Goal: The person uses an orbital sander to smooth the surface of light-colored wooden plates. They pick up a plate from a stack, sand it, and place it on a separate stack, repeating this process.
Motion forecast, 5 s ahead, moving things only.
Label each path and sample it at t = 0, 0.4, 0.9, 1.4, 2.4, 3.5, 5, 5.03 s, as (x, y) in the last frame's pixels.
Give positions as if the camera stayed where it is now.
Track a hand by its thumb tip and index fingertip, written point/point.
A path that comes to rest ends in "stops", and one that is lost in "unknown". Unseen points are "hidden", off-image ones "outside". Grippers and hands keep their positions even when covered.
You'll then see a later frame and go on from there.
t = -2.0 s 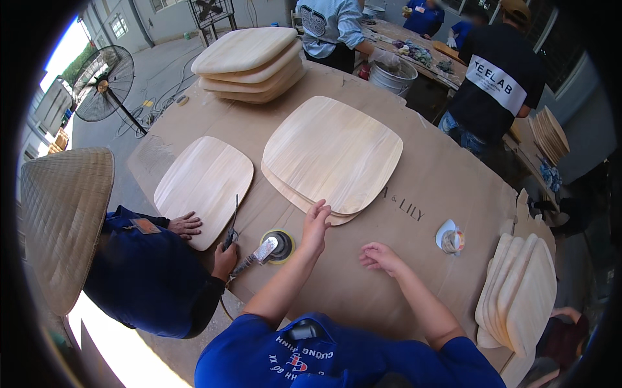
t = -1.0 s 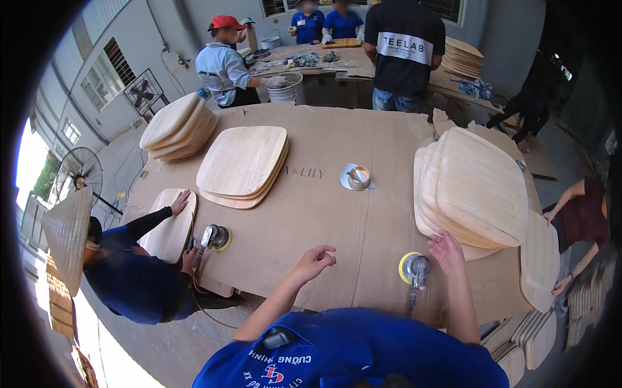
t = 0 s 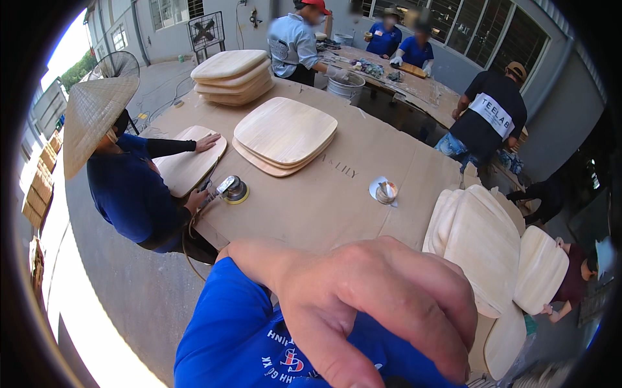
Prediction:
light wooden plate: (483, 247) (481, 250) (481, 250) (474, 254) (361, 225) (307, 190) (309, 225) (309, 228)
left hand: (374, 380)/(436, 358) outside (437, 248)/(444, 236) (443, 237)/(432, 229) (321, 280)/(321, 282) (296, 171)/(287, 140) (242, 186)/(254, 188) (241, 192)/(253, 193)
right hand: (473, 289)/(464, 286) (483, 294)/(478, 289) (500, 312)/(498, 307) (483, 324)/(478, 317) (400, 218)/(403, 208) (333, 200)/(337, 181) (412, 233)/(397, 240) (412, 237)/(397, 244)

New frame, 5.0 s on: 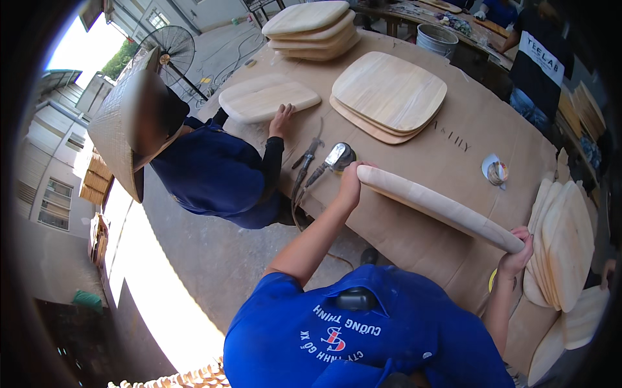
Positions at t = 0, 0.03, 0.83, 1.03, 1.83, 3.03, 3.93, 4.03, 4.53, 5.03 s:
light wooden plate: (439, 210) (439, 214) (430, 225) (425, 226) stops
left hand: (362, 157)/(373, 159) (361, 164)/(372, 164) (383, 207)/(380, 203) (358, 161)/(382, 164) (423, 194)/(416, 168) (384, 213)/(379, 193) (374, 206)/(366, 194) stops
right hand: (529, 235)/(515, 238) (528, 239)/(514, 241) (474, 266)/(469, 265) (459, 270)/(460, 274) (438, 283)/(469, 273) (443, 204)/(458, 188) (426, 181)/(438, 165) (427, 177)/(441, 163) (406, 190)/(413, 170) (381, 246)/(386, 223)

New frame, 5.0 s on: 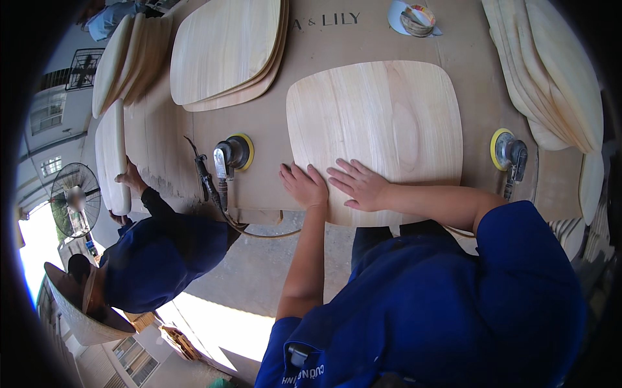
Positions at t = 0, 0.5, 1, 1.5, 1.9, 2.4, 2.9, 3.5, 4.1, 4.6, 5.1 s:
left hand: (309, 167)/(292, 163) (307, 167)/(290, 164) (307, 168)/(289, 164) (310, 168)/(292, 164) (312, 168)/(292, 165) (309, 168)/(291, 164) (306, 166)/(289, 164) (304, 165)/(287, 163) (303, 164)/(286, 161) (304, 163)/(290, 159) (324, 205)/(319, 206)
right hand: (345, 204)/(332, 178) (379, 152)/(359, 131) (445, 132)/(435, 98) (376, 109)/(353, 86) (310, 124)/(290, 106) unknown

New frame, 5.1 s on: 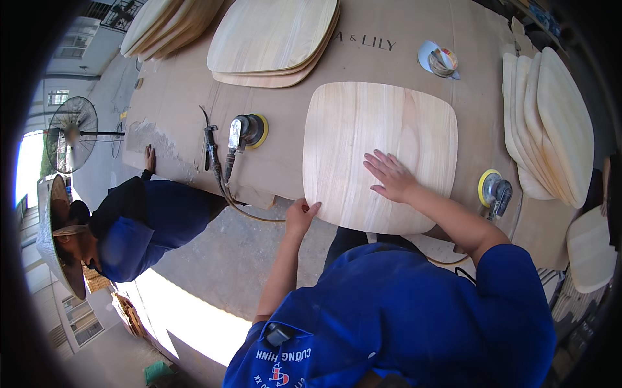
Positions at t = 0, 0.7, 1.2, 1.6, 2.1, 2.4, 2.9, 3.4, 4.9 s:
light wooden plate: (380, 157) (374, 152) (377, 154) (383, 159) (389, 162) (401, 174) (412, 179) (358, 126) (259, 30)
left hand: (316, 203)/(310, 204) (327, 209)/(323, 216) (325, 206)/(322, 213) (317, 200)/(318, 209) (324, 198)/(331, 203) (328, 206)/(340, 205) (343, 193)/(343, 181) (312, 157)/(311, 141) (335, 101)/(329, 91)
right hand: (373, 188)/(367, 162) (310, 142)/(306, 116) (395, 108)/(406, 87) (396, 159)/(405, 133) (407, 180)/(408, 151) (444, 175)/(457, 161) (461, 170)/(448, 166) (442, 141)/(433, 137) (422, 110)/(422, 111)

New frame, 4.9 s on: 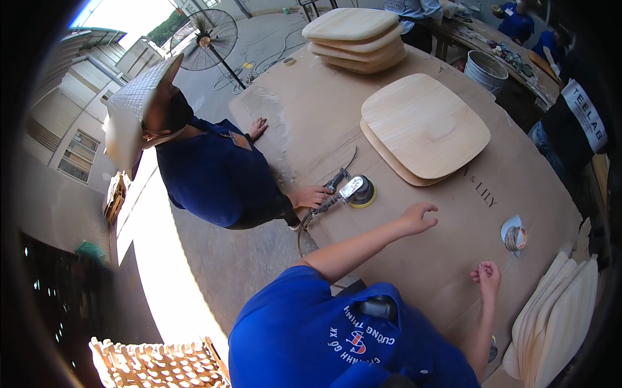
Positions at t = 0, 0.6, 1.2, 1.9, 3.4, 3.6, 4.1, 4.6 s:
light wooden plate: (569, 325) (569, 325) (558, 340) (532, 344) (444, 253) (502, 290) (476, 304) (435, 266)
left hand: (435, 222)/(435, 210) (408, 302)/(414, 287) (413, 308)/(418, 296) (537, 299)/(536, 283) (449, 322)/(461, 278) (475, 337)/(506, 295) (406, 285)/(393, 283) (383, 245)/(372, 227)
right hand: (480, 265)/(480, 265) (540, 325)/(558, 315) (524, 345)/(539, 329) outside (432, 285)/(438, 268) (502, 313)/(504, 269) (521, 349)/(527, 327) (448, 327)/(455, 311)

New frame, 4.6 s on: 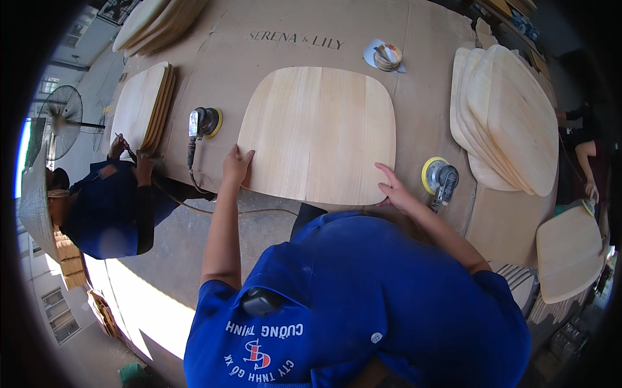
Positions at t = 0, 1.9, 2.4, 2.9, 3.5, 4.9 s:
orbital sander with yellow pad: (440, 178) (438, 181) (440, 179) (430, 172) (431, 167) (297, 107)
left hand: (254, 153)/(237, 146) (354, 102)/(349, 79) (284, 101)/(265, 89) (307, 138)/(292, 120) (318, 161)/(302, 142) (278, 191)/(255, 167)
right hand: (379, 184)/(375, 164) (438, 181)/(443, 172) (440, 178)/(444, 168) (433, 173)/(436, 155) (431, 169)/(440, 150) (302, 115)/(293, 93)

